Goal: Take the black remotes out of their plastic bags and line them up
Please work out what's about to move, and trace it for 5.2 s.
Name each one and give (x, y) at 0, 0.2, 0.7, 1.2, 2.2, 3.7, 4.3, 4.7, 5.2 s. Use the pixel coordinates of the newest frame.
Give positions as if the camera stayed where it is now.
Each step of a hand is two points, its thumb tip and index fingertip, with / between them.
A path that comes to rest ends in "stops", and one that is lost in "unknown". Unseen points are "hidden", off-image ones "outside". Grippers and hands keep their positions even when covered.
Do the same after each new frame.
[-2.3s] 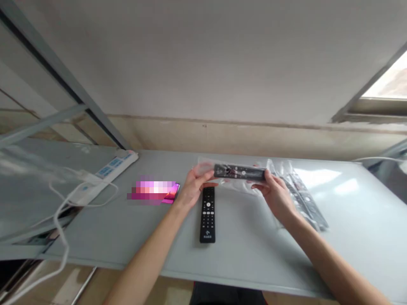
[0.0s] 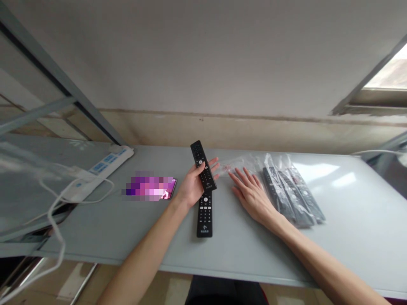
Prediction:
black remote control: (203, 166) (201, 166) (200, 165) (218, 177) (225, 209) (220, 208) stops
left hand: (209, 162)/(211, 160) (206, 161)/(208, 160) (204, 160)/(204, 162) (224, 173)/(226, 173) (212, 178)/(207, 188) unknown
right hand: (234, 188)/(229, 174) (239, 184)/(234, 170) (247, 180)/(239, 172) (243, 178)/(237, 173) (223, 192)/(234, 205) (226, 194)/(233, 207) (227, 197)/(234, 209) unknown

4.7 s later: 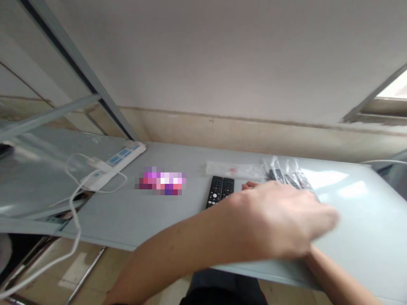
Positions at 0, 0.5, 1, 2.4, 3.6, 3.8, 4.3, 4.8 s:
black remote control: (303, 182) (303, 182) (319, 207) (249, 151) (210, 156) (208, 156) (218, 158) (222, 157)
clear plastic bag: (300, 178) (300, 178) (317, 206) (241, 153) (249, 171) (248, 170) (250, 170) (246, 172)
left hand: (301, 235)/(302, 243) (233, 177)/(231, 179) (236, 180)/(232, 183) (231, 166)/(230, 160) (217, 152)/(215, 159) (215, 153)/(215, 158) (222, 155)/(222, 157) (226, 157)/(227, 156)

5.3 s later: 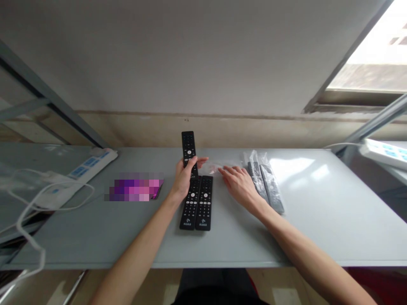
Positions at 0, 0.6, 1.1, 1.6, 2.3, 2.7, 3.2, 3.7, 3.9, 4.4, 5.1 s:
black remote control: (189, 156) (190, 157) (221, 177) (215, 204) stops
black remote control: (272, 187) (272, 187) (272, 187) (272, 187) (271, 187) (288, 180) (212, 179) (210, 163) (216, 161) (218, 143) (193, 148)
clear plastic bag: (221, 169) (218, 167) (199, 167) stops
clear plastic bag: (270, 183) (270, 183) (270, 183) (270, 183) (269, 182) (286, 173) (204, 173) (197, 159) (205, 159) (205, 145) (250, 113)
left hand: (199, 155)/(203, 159) (198, 155)/(199, 156) (221, 176)/(223, 186) (212, 181)/(210, 186) (216, 184)/(214, 188) (217, 183)/(213, 188) (212, 167)/(210, 177) (200, 157)/(203, 152) (198, 157)/(201, 152) (197, 157)/(199, 155) (192, 154)/(191, 157)
right hand: (225, 176)/(218, 169) (219, 177)/(216, 167) (228, 166)/(231, 177) (215, 188)/(227, 201) (264, 182)/(274, 172) (277, 174)/(289, 161) (210, 183)/(219, 168) (230, 165)/(228, 172) (241, 158)/(235, 163) (238, 118)/(231, 123) (287, 99)/(291, 94)

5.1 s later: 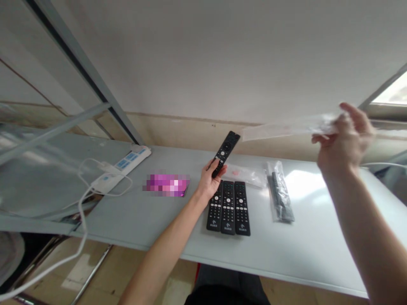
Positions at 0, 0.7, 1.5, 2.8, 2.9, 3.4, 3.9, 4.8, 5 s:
black remote control: (225, 154) (205, 151) (211, 156) (242, 171) (247, 174) (260, 212) hidden hidden hidden
clear plastic bag: (289, 128) (247, 170) (244, 171) (235, 168) stops
left hand: (221, 159)/(219, 161) (204, 153)/(208, 161) (214, 158)/(213, 160) (246, 177)/(240, 166) (251, 182)/(241, 169) (245, 194)/(241, 197) (244, 194)/(237, 199) (242, 194)/(240, 196) (241, 192)/(238, 195)
right hand: (330, 116)/(333, 111) (274, 169)/(285, 164) (251, 179)/(245, 168) (249, 173)/(243, 172) (251, 172)/(247, 179) (254, 201)/(260, 210) (247, 197)/(256, 214) (246, 200)/(258, 217) (246, 201)/(253, 217)

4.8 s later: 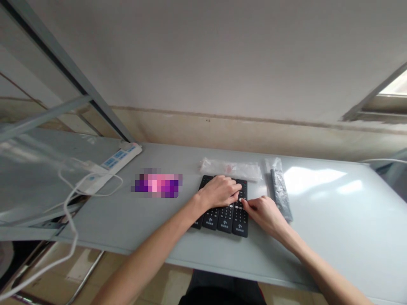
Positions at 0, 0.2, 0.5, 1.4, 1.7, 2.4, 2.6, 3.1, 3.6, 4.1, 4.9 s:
black remote control: (280, 195) (280, 195) (280, 195) (280, 195) (280, 195) (280, 195) (279, 193) (298, 171) (242, 174) (242, 171) (247, 164)
clear plastic bag: (279, 190) (279, 190) (279, 190) (279, 190) (279, 190) (279, 190) (277, 188) (293, 165) (236, 170) (235, 170) (253, 158)
left hand: (237, 194)/(235, 196) (236, 191)/(233, 195) (233, 189)/(230, 192) (232, 189)/(230, 192) (233, 189)/(230, 192) (234, 190)/(231, 192) (233, 190)/(231, 192) (236, 190)/(231, 193) (232, 171)/(232, 174) (227, 169)/(227, 159) (232, 180)/(235, 174)
right hand: (242, 200)/(254, 217) (242, 201)/(249, 217) (240, 201)/(248, 216) (240, 201)/(249, 217) (240, 200)/(248, 216) (260, 189)/(264, 189) (271, 196)/(280, 182) (290, 184)/(305, 165) (246, 187)/(247, 174) (265, 169)/(260, 173) (284, 124)/(278, 129)

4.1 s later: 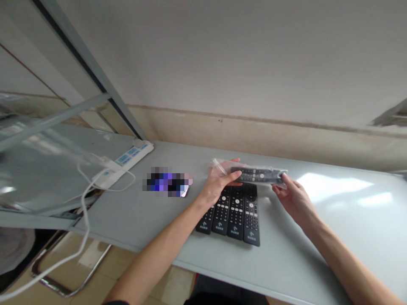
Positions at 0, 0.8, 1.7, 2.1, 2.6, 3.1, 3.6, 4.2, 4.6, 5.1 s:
black remote control: (258, 175) (266, 167) (214, 154) (217, 155) (219, 155) (218, 157) (224, 160) (274, 184) (273, 219) (269, 219)
clear plastic bag: (250, 174) (274, 162) (254, 175) (256, 173) (254, 174) (248, 172) stops
left hand: (241, 172)/(239, 161) (246, 184)/(248, 177) (213, 150)/(219, 156) (217, 151)/(223, 158) (221, 154)/(227, 155) (220, 155)/(221, 156) (230, 160)/(229, 157) (255, 195)/(260, 186) (248, 199)/(250, 195) (244, 195)/(249, 195)
right hand: (282, 173)/(275, 178) (310, 126)/(303, 132) (282, 169)/(286, 163) (280, 169)/(285, 167) (278, 170)/(284, 172) (261, 182)/(254, 171) (262, 184)/(254, 172) (274, 181)/(274, 186) (266, 202)/(278, 214) (269, 195)/(292, 216)

